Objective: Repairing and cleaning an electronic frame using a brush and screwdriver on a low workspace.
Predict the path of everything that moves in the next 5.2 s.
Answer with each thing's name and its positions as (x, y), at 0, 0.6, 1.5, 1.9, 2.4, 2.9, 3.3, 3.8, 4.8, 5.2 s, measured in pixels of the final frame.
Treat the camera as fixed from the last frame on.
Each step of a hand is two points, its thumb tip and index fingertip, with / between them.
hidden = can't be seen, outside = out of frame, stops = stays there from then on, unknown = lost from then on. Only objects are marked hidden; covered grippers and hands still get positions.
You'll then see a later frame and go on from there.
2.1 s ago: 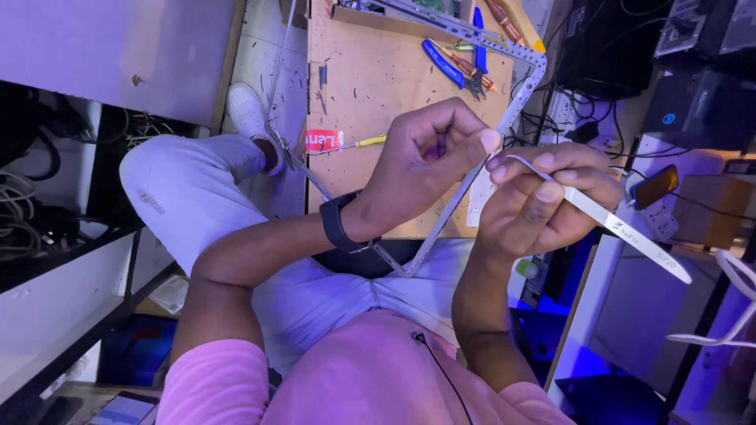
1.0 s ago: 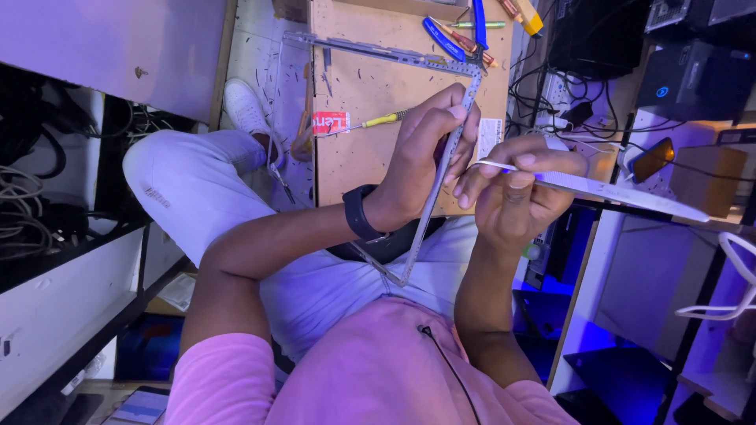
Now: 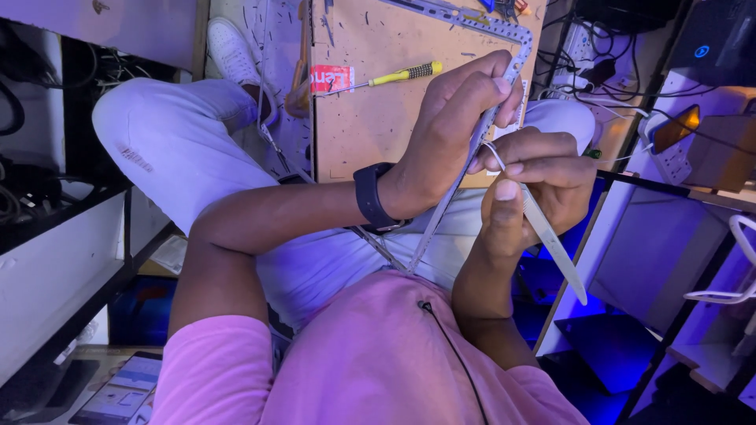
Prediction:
thin metal screen frame: (470, 156) (468, 154) (472, 149) (470, 139) (474, 145) (474, 144) (475, 144) (476, 142) (481, 150) (482, 149)
curved metal tweezers: (539, 222) (532, 226) (526, 235) (531, 244) (529, 233) (532, 229) (533, 230) (528, 234) (540, 233) (552, 228)
left hand: (495, 82)/(501, 112) (493, 82)/(490, 113) (494, 76)/(494, 110) (490, 66)/(495, 102) (497, 73)/(495, 108) (496, 77)/(498, 114) (497, 76)/(494, 115) (498, 79)/(495, 114) (498, 90)/(498, 121) (500, 90)/(502, 120)
right hand: (511, 183)/(530, 169) (509, 194)/(522, 176) (504, 202)/(516, 182) (503, 209)/(506, 193) (514, 204)/(524, 179) (513, 194)/(533, 171) (504, 183)/(523, 168) (502, 184)/(519, 170) (518, 189)/(529, 175) (523, 182)/(536, 168)

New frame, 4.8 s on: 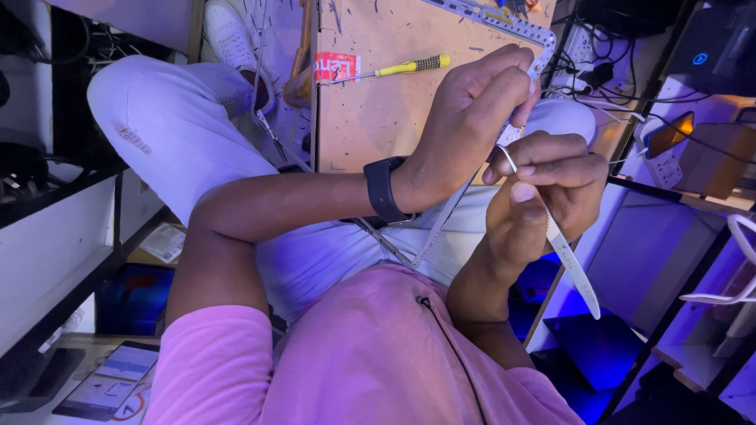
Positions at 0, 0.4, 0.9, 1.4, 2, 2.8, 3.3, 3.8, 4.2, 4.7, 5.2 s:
thin metal screen frame: (496, 146) (498, 145) (496, 145) (496, 144) (500, 143) (501, 141) (500, 141) (496, 137) (495, 136) (496, 135) (496, 128)
curved metal tweezers: (554, 233) (565, 228) (567, 216) (549, 230) (556, 216) (552, 225) (547, 227) (538, 219) (523, 224) (514, 237) (510, 241)
left hand: (518, 85)/(516, 117) (520, 85)/(520, 116) (524, 81)/(518, 112) (524, 81)/(516, 113) (522, 79)/(523, 118) (527, 74)/(522, 114) (526, 81)/(520, 115) (516, 68)/(517, 110) (519, 68)/(520, 111) (520, 63)/(524, 105) (520, 56)/(522, 99)
right hand: (534, 187)/(544, 173) (538, 180)/(552, 167) (545, 175)/(553, 164) (526, 184)/(549, 170) (537, 179)/(547, 164) (532, 192)/(545, 173) (529, 189)/(549, 174) (517, 189)/(536, 173) (505, 196)/(527, 185) (493, 217)/(514, 206) (491, 224)/(507, 210)

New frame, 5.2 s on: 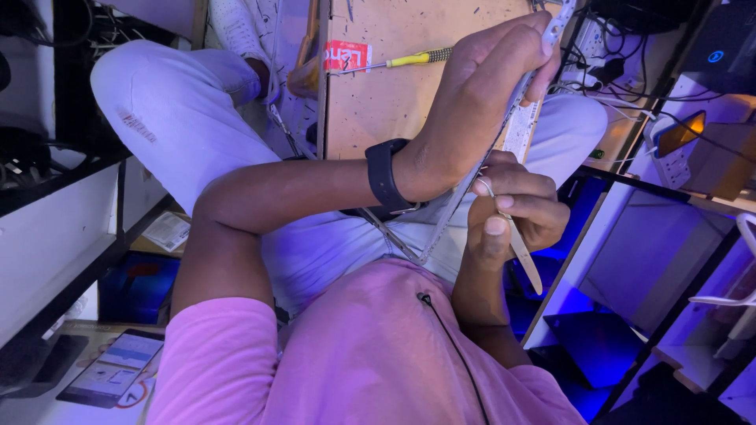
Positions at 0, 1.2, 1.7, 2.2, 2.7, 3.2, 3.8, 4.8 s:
thin metal screen frame: (507, 120) (508, 122) (507, 123) (499, 128) (494, 134) (489, 141) (487, 142) (482, 146)
curved metal tweezers: (516, 237) (508, 269) (491, 280) (475, 286) (473, 284) (474, 285) (474, 284) (469, 282)
left hand: (536, 45)/(535, 91) (548, 37)/(548, 76) (545, 36)/(543, 75) (542, 22)/(541, 69) (533, 22)/(539, 67) (538, 22)/(535, 69) (535, 20)/(536, 67) (521, 29)/(519, 66)
right hand: (498, 220)/(514, 205) (487, 239)/(504, 227) (466, 247)/(481, 237) (457, 248)/(469, 241) (455, 247)/(474, 242) (457, 250)/(475, 243) (459, 246)/(478, 241) (460, 235)/(478, 231)

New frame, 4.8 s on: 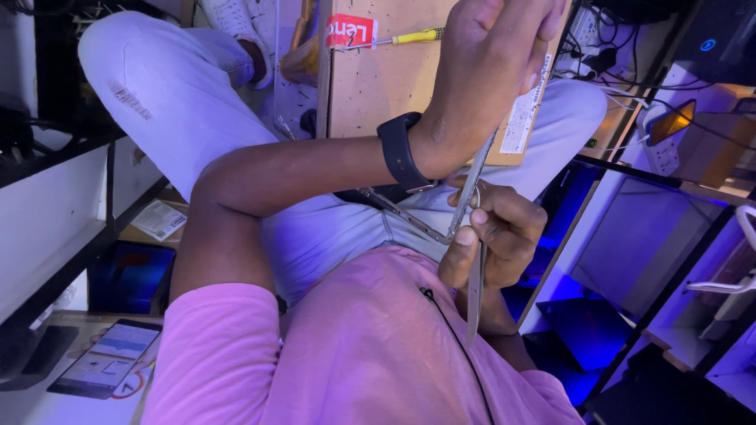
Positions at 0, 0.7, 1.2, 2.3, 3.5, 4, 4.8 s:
curved metal tweezers: (476, 270) (476, 262) (480, 260) (496, 264) (500, 269) (496, 255) (494, 259)
left hand: (545, 0)/(539, 43) outside/(546, 37) outside/(549, 46) (542, 17)/(540, 53) (547, 2)/(543, 41) stops
right hand: (467, 223)/(486, 218) (472, 223)/(479, 206) (472, 223)/(490, 210) (484, 220)/(500, 206) (492, 232)/(508, 212) (487, 211)/(501, 198) (482, 214)/(494, 199)

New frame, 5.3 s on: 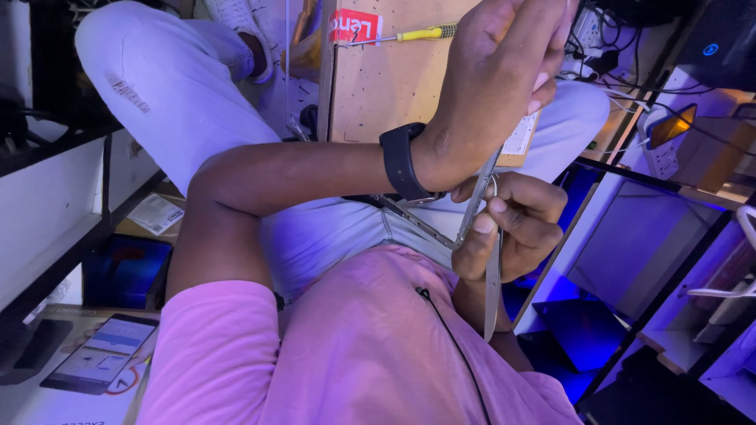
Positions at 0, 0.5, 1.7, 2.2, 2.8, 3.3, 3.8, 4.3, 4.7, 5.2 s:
thin metal screen frame: (504, 142) (507, 143) (508, 142) (511, 126) (522, 125) (520, 121) (521, 121) (523, 124) (524, 125) (518, 121)
curved metal tweezers: (494, 260) (504, 262) (515, 246) (510, 253) (517, 257) (509, 260) (505, 257) (515, 251) (506, 260) (509, 248)
left hand: (561, 3)/(553, 48) (560, 20)/(554, 52) (557, 21)/(557, 53) (550, 3)/(567, 34) (553, 22)/(563, 49) (552, 16)/(562, 52) (552, 20)/(563, 49) (553, 31)/(563, 66) (554, 34)/(562, 66) (547, 18)/(561, 51)
right hand: (485, 216)/(498, 198) (492, 218)/(500, 200) (505, 201)/(524, 189) (498, 204)/(514, 192) (505, 216)/(522, 204) (498, 212)/(511, 197) (496, 211)/(508, 197) (503, 207)/(523, 196) (494, 211)/(514, 203) (499, 199)/(520, 193)

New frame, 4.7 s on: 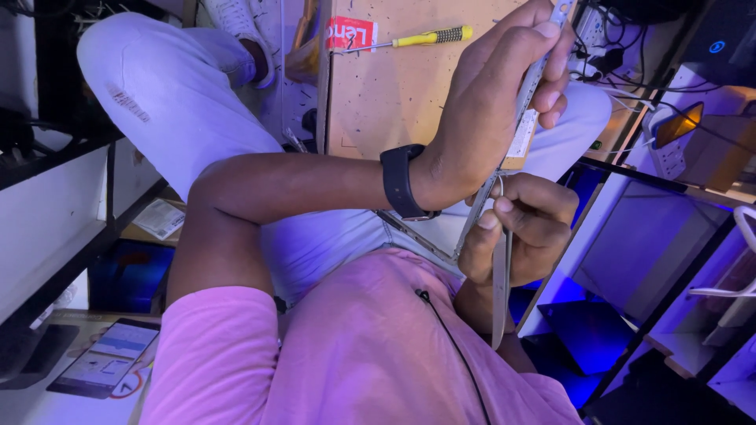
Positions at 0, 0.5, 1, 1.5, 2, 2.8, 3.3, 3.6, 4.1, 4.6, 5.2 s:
curved metal tweezers: (502, 262) (504, 250) (507, 254) (523, 246) (508, 256) (508, 257) (526, 256) (512, 257) (508, 259) stops
left hand: (544, 37)/(553, 69) (536, 21)/(552, 54) (540, 36)/(552, 67) (541, 35)/(554, 65) (545, 40)/(552, 71) (543, 45)/(552, 76) (546, 46)/(553, 76) stops
right hand: (489, 213)/(509, 205) (494, 201)/(515, 195) (493, 208)/(507, 192) (505, 201)/(527, 194) (496, 210)/(512, 198) (495, 213)/(510, 200) (514, 215)/(529, 202) (502, 208)/(522, 199) (498, 212)/(511, 194) (499, 211)/(516, 198) (494, 209)/(509, 200)

